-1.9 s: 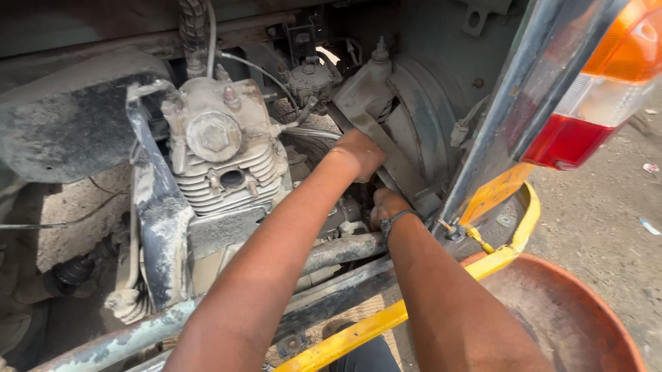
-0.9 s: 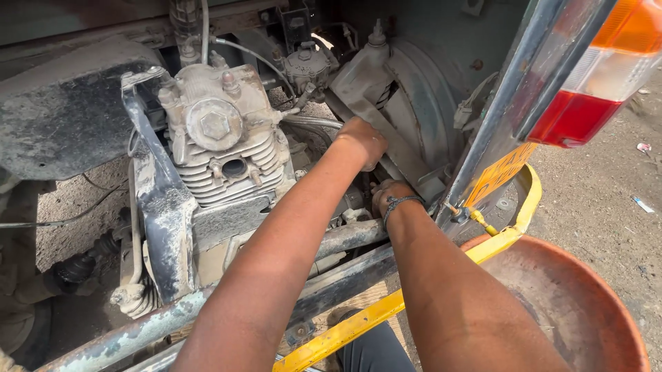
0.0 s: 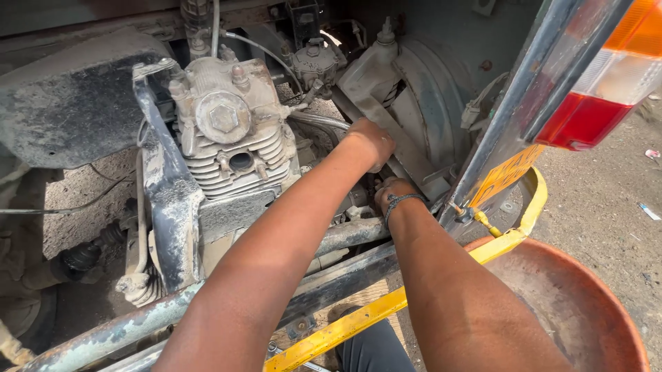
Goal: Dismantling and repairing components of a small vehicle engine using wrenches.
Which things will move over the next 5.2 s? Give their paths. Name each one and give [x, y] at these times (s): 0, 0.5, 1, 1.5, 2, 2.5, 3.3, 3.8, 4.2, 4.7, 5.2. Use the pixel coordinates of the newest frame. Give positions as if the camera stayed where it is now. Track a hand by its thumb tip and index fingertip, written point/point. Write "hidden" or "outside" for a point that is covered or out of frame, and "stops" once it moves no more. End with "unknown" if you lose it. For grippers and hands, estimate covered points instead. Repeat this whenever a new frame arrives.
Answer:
right hand: [380, 193]/[374, 193] [384, 200]/[381, 196] [380, 184]/[380, 184] [381, 183]/[384, 191] [380, 183]/[381, 191] [414, 220]/[410, 223] [399, 190]/[394, 190] [387, 182]/[383, 188] [390, 183]/[383, 183] [384, 186]/[381, 195] [378, 204]/[381, 207]

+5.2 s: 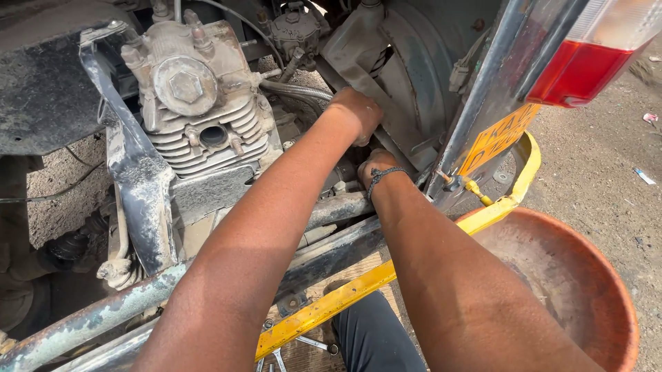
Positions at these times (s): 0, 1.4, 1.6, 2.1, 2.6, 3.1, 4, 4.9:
right hand: [369, 181]/[373, 184] [368, 167]/[375, 166] [365, 178]/[374, 166] [356, 183]/[366, 168] [368, 178]/[376, 180] [370, 168]/[367, 176] [379, 164]/[374, 169] [367, 163]/[368, 174]

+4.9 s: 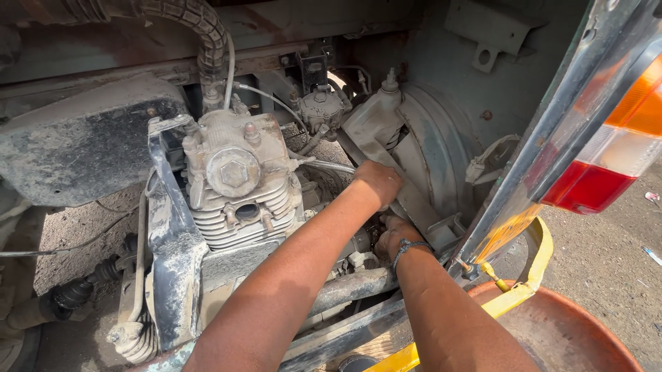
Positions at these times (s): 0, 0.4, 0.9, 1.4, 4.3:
small dark oily engine part: hidden hidden [387, 220] outside outside
left hand: [379, 193]/[384, 190] [377, 197]/[382, 194] [383, 195]/[385, 193] [402, 239]/[399, 217] outside
right hand: [380, 221]/[380, 231] [381, 217]/[377, 227] [385, 205]/[384, 208] outside outside

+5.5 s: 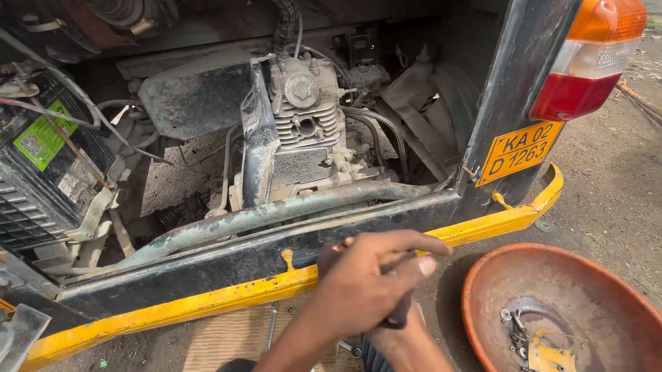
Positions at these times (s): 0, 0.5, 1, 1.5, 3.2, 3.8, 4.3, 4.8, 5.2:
dark brown rag: [333, 263] [403, 251] [365, 249] [316, 231] [337, 155] [349, 175] [225, 343] outside outside
left hand: [426, 266]/[436, 238] [359, 240]/[330, 210] [348, 210]/[322, 174] [306, 188]/[313, 191] [322, 176]/[340, 163] [368, 177]/[360, 159] [209, 339]/[234, 298] outside/[234, 371] outside
right hand: [377, 239]/[367, 237] [381, 210]/[363, 210] [378, 221]/[355, 205] [290, 244]/[313, 211] [350, 148]/[339, 144] [473, 164]/[387, 135] [232, 315]/[209, 288] [240, 369]/[238, 368] [305, 364]/[305, 354]

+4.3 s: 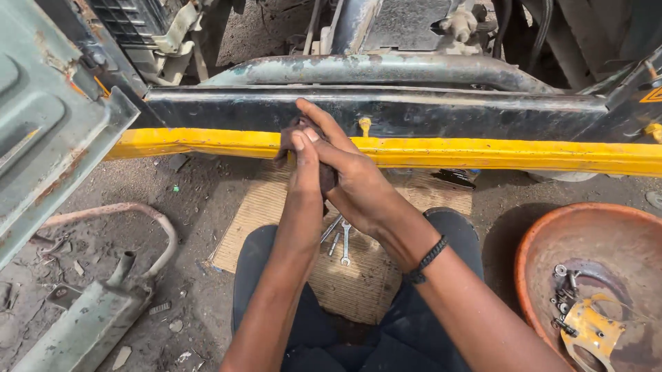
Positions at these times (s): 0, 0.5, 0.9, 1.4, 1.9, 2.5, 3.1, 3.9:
dark brown rag: [308, 155] [314, 224] [350, 244] [364, 215] [395, 216] hidden hidden hidden
long steel ring wrench: [331, 228] [331, 228] [331, 228] [324, 206] outside outside outside hidden
left hand: [300, 136]/[321, 121] [286, 209]/[291, 208] [306, 251]/[298, 240] [310, 238]/[303, 234] [368, 187]/[370, 194] outside outside outside
right hand: [328, 120]/[300, 98] [301, 203]/[299, 202] [350, 230]/[352, 222] [365, 202]/[375, 204] [426, 195]/[425, 180] outside outside/[551, 9] outside/[550, 4]

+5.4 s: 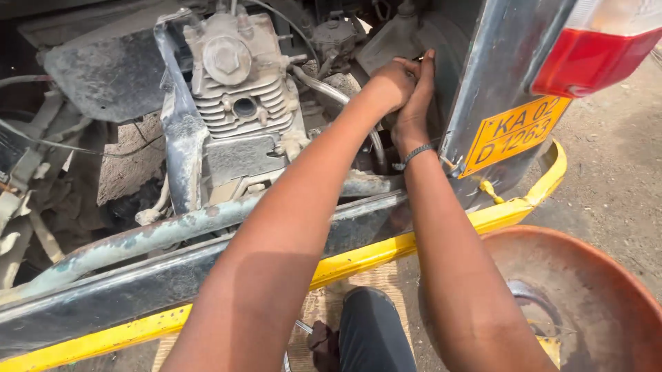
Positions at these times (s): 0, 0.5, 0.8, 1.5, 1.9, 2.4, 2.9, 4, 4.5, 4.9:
long steel ring wrench: [416, 62] [398, 91] [371, 113] [377, 118] [388, 110] [371, 119] [359, 123] hidden hidden hidden
left hand: [416, 76]/[411, 82] [389, 97]/[388, 96] [381, 83]/[377, 89] [380, 108]/[379, 109] [390, 121]/[393, 106] [377, 84]/[372, 92] [357, 84]/[356, 90] [382, 84]/[371, 91] [397, 141]/[391, 135] [395, 109]/[391, 111]
right hand: [435, 58]/[401, 62] [371, 142]/[367, 147] [367, 138]/[365, 146] [371, 133]/[363, 143] [364, 156]/[366, 156] [364, 141]/[368, 155] [365, 151]/[361, 154] [371, 135]/[354, 142] [368, 171]/[367, 170] [365, 153]/[367, 156]

